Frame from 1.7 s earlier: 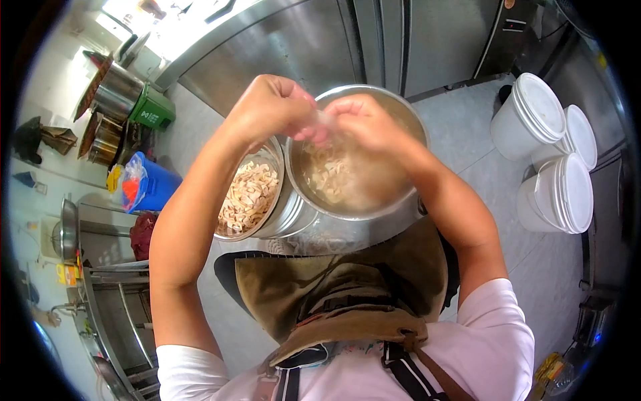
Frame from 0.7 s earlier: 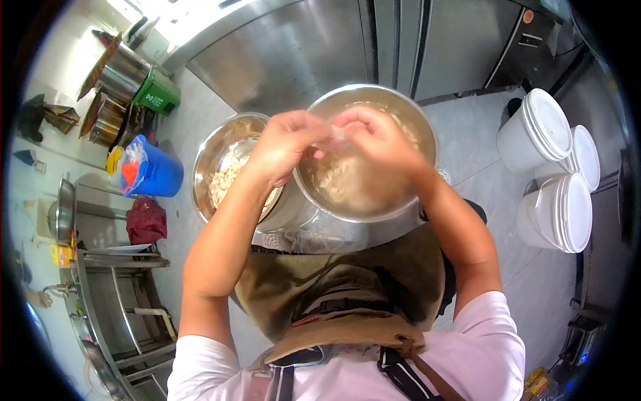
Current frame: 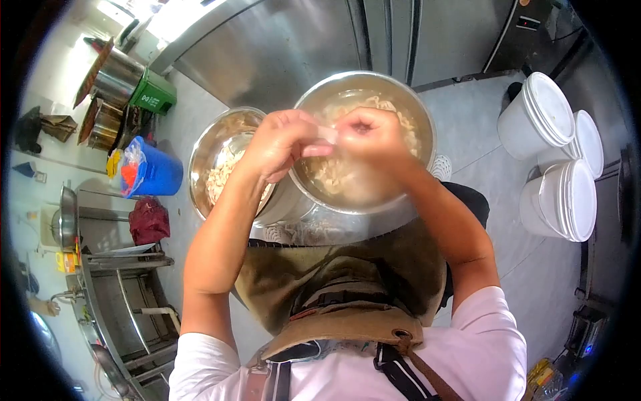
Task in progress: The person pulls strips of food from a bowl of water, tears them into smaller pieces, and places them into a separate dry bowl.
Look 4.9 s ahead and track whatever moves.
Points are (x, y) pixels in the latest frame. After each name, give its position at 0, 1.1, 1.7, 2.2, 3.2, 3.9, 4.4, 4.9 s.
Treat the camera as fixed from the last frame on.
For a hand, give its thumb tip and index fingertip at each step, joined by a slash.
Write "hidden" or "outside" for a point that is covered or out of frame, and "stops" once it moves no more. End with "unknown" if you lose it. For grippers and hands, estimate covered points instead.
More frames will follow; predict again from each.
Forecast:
pale food strip: (327, 134) (324, 134) (318, 132) (311, 125) (299, 125) (285, 134) (245, 164) (229, 172)
left hand: (312, 126)/(318, 130) (313, 123)/(315, 129) (293, 122)/(300, 118) (286, 111)/(296, 116) (309, 130)/(296, 125) (290, 133)/(281, 129) (249, 169)/(247, 166) (230, 181)/(232, 174)
right hand: (341, 132)/(338, 132) (339, 139)/(331, 132) (350, 131)/(340, 132) (342, 138)/(339, 132) (337, 136)/(335, 133) (343, 149)/(342, 155) (293, 236)/(295, 235) (319, 240)/(318, 236)

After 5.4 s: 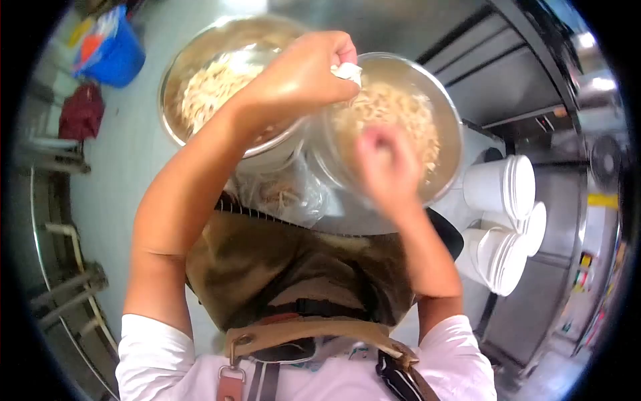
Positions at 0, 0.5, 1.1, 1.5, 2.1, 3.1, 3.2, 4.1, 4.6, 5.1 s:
pale food strip: (348, 73) (490, 69) (467, 31) (473, 115) (461, 114) (368, 138) (360, 145) hidden hidden hidden
left hand: (354, 88)/(341, 74) (493, 82)/(486, 61) outside (477, 106)/(469, 101) (450, 95)/(437, 95) (377, 152)/(369, 150) (366, 156)/(358, 157) (220, 104)/(222, 97) (274, 87)/(273, 65) (488, 103)/(480, 91)
right hand: (353, 151)/(357, 139) (479, 99)/(465, 105) (465, 129)/(453, 128) (473, 122)/(462, 121) (472, 138)/(464, 134) (376, 151)/(366, 153) (369, 157)/(361, 161) (270, 197)/(269, 195) (377, 157)/(374, 155) (505, 97)/(499, 99)

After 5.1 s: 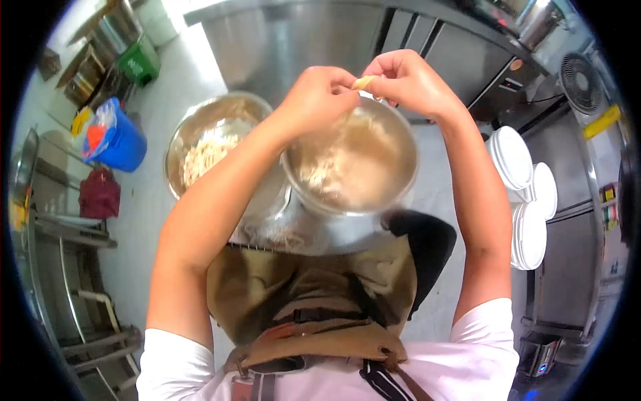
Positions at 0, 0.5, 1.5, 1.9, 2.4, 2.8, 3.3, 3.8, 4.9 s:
pale food strip: (363, 82) (393, 58) (360, 111) (359, 62) (313, 66) (343, 121) (353, 144) (319, 148) (301, 160)
left hand: (358, 98)/(357, 93) (388, 68)/(382, 66) (371, 75)/(379, 79) (353, 28)/(359, 35) (278, 18)/(289, 23) (346, 124)/(344, 115) (340, 135)/(345, 139) (298, 142)/(301, 146) (283, 162)/(282, 169)
right hand: (363, 87)/(368, 90) (410, 60)/(408, 63) (372, 91)/(362, 90) (366, 93)/(358, 98) (364, 134)/(358, 139) (363, 137)/(361, 126) (366, 153)/(372, 152) (347, 163)/(354, 163) (318, 164)/(324, 163)

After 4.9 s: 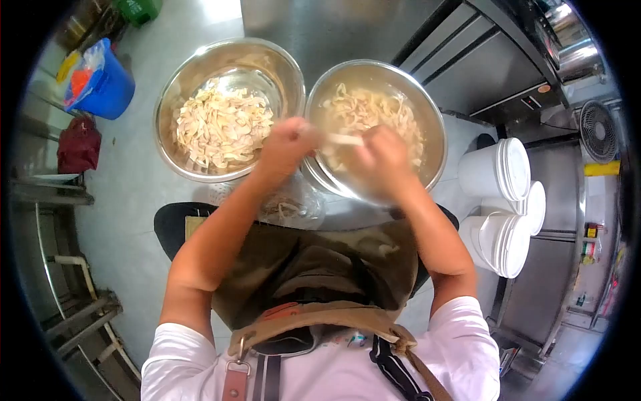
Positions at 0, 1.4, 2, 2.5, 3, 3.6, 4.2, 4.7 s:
pale food strip: (340, 139) (347, 152) hidden hidden hidden hidden hidden hidden
pale food strip: hidden hidden hidden hidden hidden (450, 84) (468, 85) (476, 87)
left hand: (320, 138)/(316, 146) (361, 159)/(355, 158) (238, 113)/(230, 110) (210, 107)/(203, 100) (255, 122)/(244, 111) (419, 101)/(418, 85) (469, 70)/(455, 69) (477, 88)/(470, 79)
right hand: (357, 147)/(366, 148) (369, 163)/(368, 163) (310, 197)/(308, 190) (276, 206)/(275, 201) (349, 127)/(354, 126) (457, 74)/(443, 87) (479, 95)/(468, 93) (480, 96)/(473, 94)

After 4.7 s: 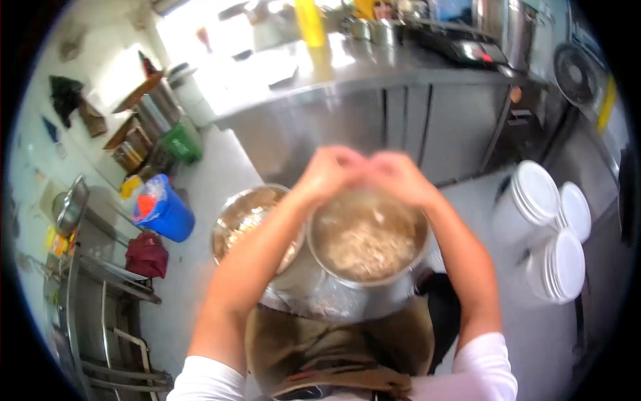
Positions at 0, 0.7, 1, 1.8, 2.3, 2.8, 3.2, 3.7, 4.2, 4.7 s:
pale food strip: (366, 172) (359, 196) (354, 199) (362, 206) (370, 221) (368, 227) (363, 228) (341, 227) (284, 228) (287, 235)
left hand: (365, 173)/(362, 169) (348, 184)/(350, 172) (343, 188)/(348, 181) (353, 203)/(357, 180) (367, 221)/(367, 228) (368, 232)/(363, 236) (364, 230)/(363, 230) (341, 225)/(343, 230) (283, 227)/(287, 232) (283, 237)/(290, 238)
right hand: (367, 178)/(368, 178) (370, 210)/(367, 209) (368, 216)/(364, 213) (358, 207)/(355, 201) (373, 222)/(371, 216) (373, 237)/(377, 235) (370, 230)/(375, 232) (374, 226)/(372, 229) (304, 295)/(305, 292) (300, 295)/(300, 291)

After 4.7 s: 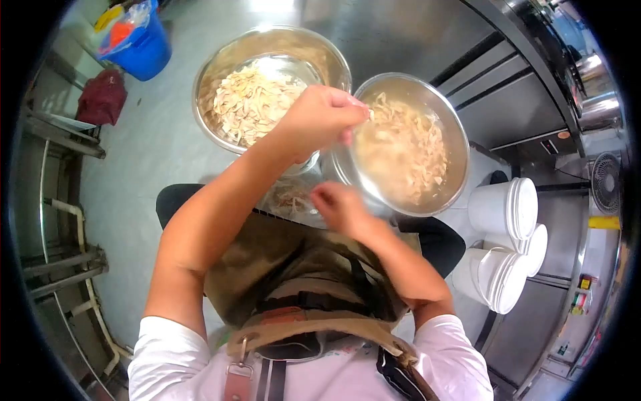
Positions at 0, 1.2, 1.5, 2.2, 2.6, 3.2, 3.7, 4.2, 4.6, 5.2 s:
pale food strip: (369, 114) (421, 135) (473, 112) (450, 117) (460, 160) (442, 167) (440, 164) hidden hidden hidden
pale food strip: hidden hidden hidden hidden hidden hidden hidden hidden (431, 107) (548, 76)
left hand: (366, 114)/(367, 119) (430, 134)/(431, 133) (476, 122)/(471, 111) (455, 71)/(452, 65) (453, 162)/(447, 163) (437, 172)/(433, 178) (437, 167)/(434, 169) (277, 96)/(272, 91) (344, 87)/(344, 82) (472, 101)/(464, 101)
right hand: (318, 196)/(319, 189) (439, 158)/(430, 152) (454, 132)/(440, 117) (474, 144)/(461, 135) (471, 155)/(458, 153) (459, 161)/(451, 170) (450, 165)/(439, 166) (414, 143)/(411, 149) (433, 105)/(429, 113) (577, 84)/(566, 80)

